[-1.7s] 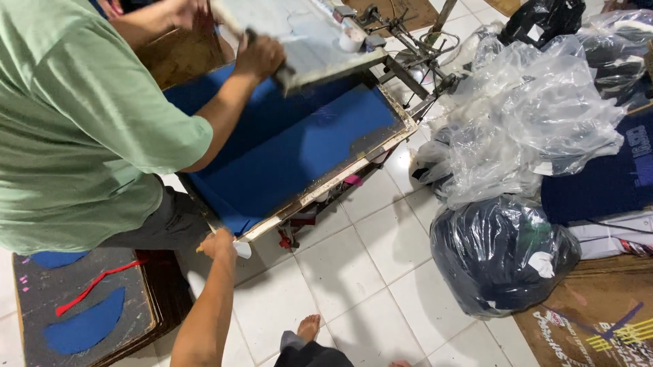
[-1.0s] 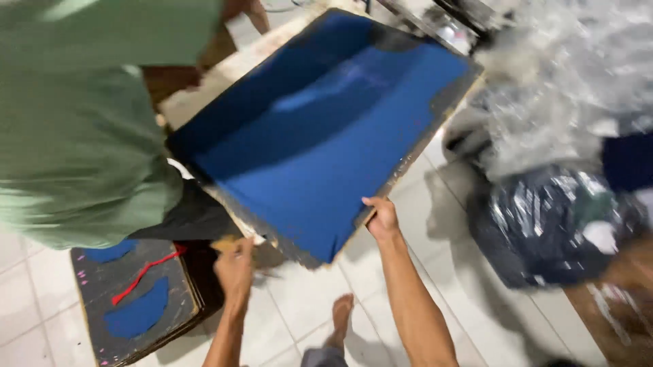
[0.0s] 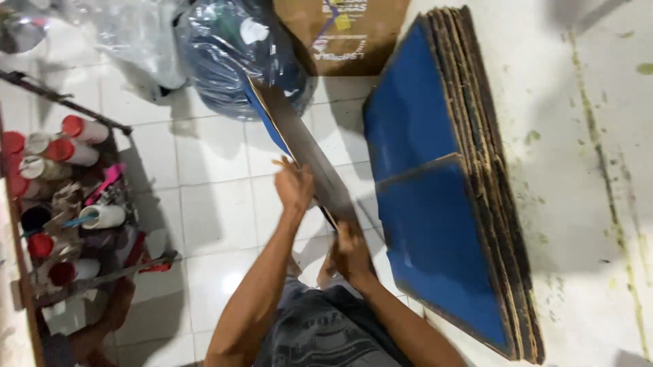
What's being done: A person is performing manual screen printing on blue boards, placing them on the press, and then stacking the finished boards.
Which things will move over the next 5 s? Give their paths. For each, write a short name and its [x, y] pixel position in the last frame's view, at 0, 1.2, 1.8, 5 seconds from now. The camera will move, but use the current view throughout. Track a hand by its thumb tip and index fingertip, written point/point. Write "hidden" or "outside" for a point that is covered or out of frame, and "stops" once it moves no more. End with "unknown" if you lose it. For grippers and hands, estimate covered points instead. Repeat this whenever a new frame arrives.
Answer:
board with blue shirt panel: [306, 163] [402, 122] [404, 120] hidden
orange-handled scissors: [286, 164] [247, 274] [258, 235] hidden
left hand: [307, 171]/[299, 172] [249, 261]/[254, 262] [260, 236]/[262, 228] [233, 321]/[242, 310]
right hand: [330, 245]/[337, 221] [428, 132]/[433, 138] [433, 127]/[436, 130] unknown

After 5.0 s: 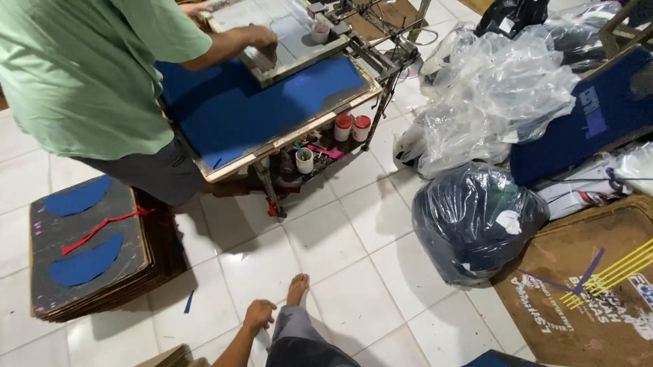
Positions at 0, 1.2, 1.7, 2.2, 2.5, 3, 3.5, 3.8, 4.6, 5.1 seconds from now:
board with blue shirt panel: [260, 102] [262, 91] [262, 91] [264, 82] [257, 60] [327, 120] [508, 279] outside outside outside
orange-handled scissors: hidden [204, 168] [198, 176] [184, 183] [198, 167] [212, 183] [425, 284] outside [359, 351] [341, 338]
left hand: [267, 306]/[277, 309] [222, 169]/[209, 167] [219, 170]/[203, 174] [207, 166]/[197, 176] [210, 155]/[205, 161] [237, 212]/[236, 180] [425, 313]/[429, 312] outside outside/[356, 359] [337, 347]/[336, 344]

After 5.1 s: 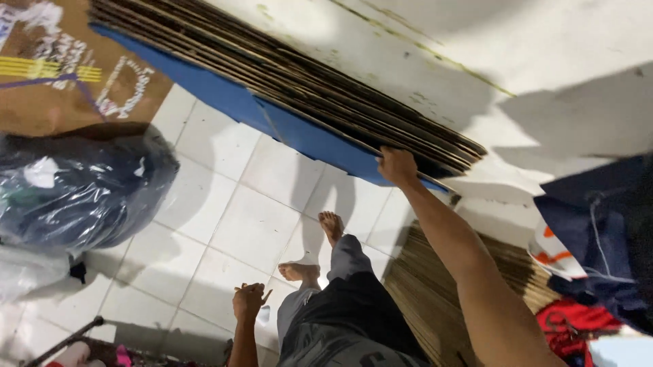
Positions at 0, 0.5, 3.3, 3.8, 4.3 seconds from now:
left hand: [263, 290]/[263, 291] [262, 284]/[268, 290] outside outside outside

